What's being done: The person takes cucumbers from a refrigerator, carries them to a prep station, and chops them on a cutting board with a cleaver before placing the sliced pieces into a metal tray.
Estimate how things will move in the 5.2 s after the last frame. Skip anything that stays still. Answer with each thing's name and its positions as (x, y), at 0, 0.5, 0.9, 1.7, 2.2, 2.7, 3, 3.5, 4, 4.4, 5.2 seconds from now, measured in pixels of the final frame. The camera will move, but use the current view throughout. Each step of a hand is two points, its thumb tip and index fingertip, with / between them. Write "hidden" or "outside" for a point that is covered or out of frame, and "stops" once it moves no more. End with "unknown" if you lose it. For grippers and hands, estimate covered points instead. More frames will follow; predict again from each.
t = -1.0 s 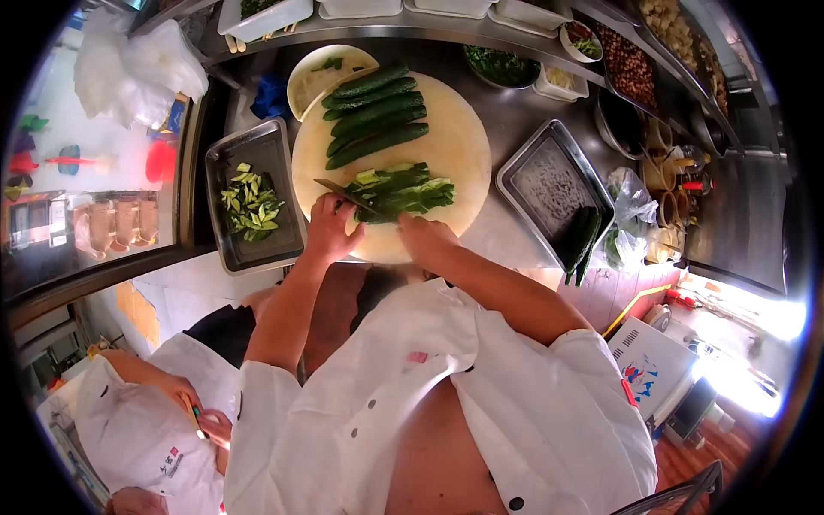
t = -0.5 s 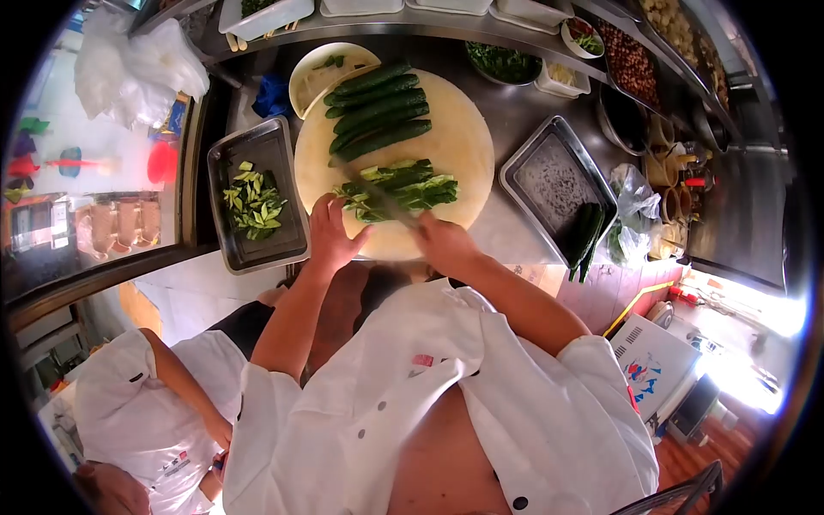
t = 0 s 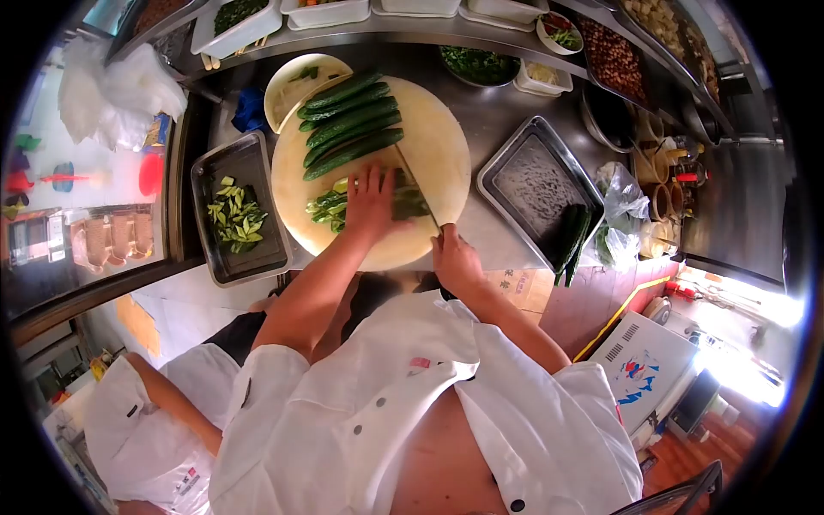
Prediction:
cleaver: (417, 188) (428, 195) (401, 180) (276, 201) (465, 221) (463, 220) (412, 209) (379, 208) (372, 206) (323, 219) (342, 203)
large bunch of cucumber slices: (399, 200) (396, 202) (389, 190) (234, 216) (239, 225) (239, 225) (239, 225) (239, 225) (239, 225) (239, 225) hidden
small bunch of cucumber slices: (327, 207) (327, 207) (327, 207) (327, 207) (324, 213) (354, 214) (363, 214) (355, 206) (356, 204) (311, 209) hidden
left hand: (407, 224)/(388, 168) (421, 214)/(405, 176) (414, 195)/(408, 172) (242, 216)/(231, 208) (394, 219)/(380, 185) (370, 223)/(331, 194) (387, 225)/(349, 190) (379, 217)/(353, 190) (378, 217)/(356, 187) (326, 219)/(309, 198) (278, 217)/(272, 204)
right hand: (438, 238)/(448, 235) (441, 236)/(443, 243) (411, 239)/(417, 245) (304, 238)/(314, 239) (479, 262)/(483, 267) (479, 254)/(483, 262) (428, 249)/(432, 255) (393, 247)/(400, 253) (381, 249)/(388, 255) (328, 261)/(337, 266) (360, 255)/(376, 254)

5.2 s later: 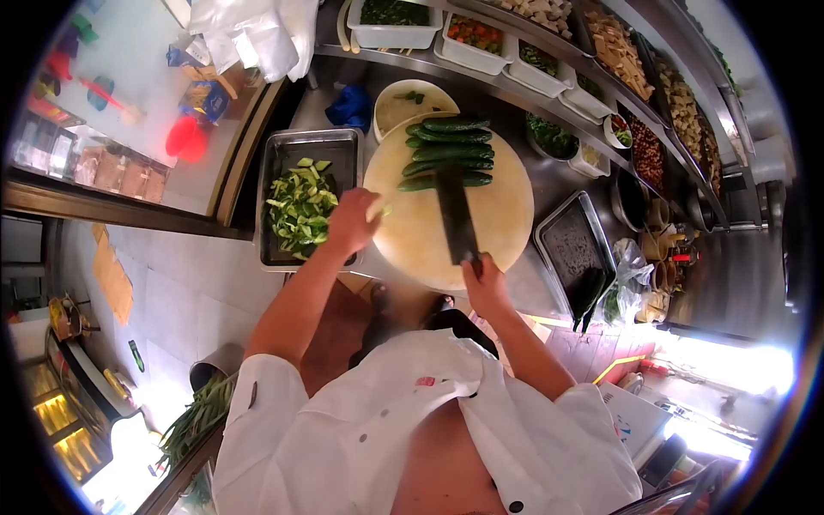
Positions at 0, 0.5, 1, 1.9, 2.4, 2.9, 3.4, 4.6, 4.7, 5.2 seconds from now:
cleaver: (456, 216) (467, 215) (399, 110) (396, 98) (398, 97) (400, 110) (431, 116) (517, 256) (515, 256) (503, 246)
left hand: (375, 213)/(373, 199) (314, 205)/(312, 200) (310, 238)/(310, 234) (303, 248)/(302, 242) (301, 244)/(301, 238) (301, 246)/(300, 240) (364, 178)/(365, 173) (404, 152)/(400, 150) (402, 152)/(398, 149) (390, 106)/(390, 107)
right hand: (462, 264)/(472, 267) (478, 265)/(481, 259) (403, 155)/(417, 154) (401, 137)/(414, 135) (403, 137)/(415, 137) (405, 149)/(416, 150) (429, 164)/(441, 166) (512, 304)/(520, 302) (512, 303)/(520, 302) (513, 296)/(525, 288)

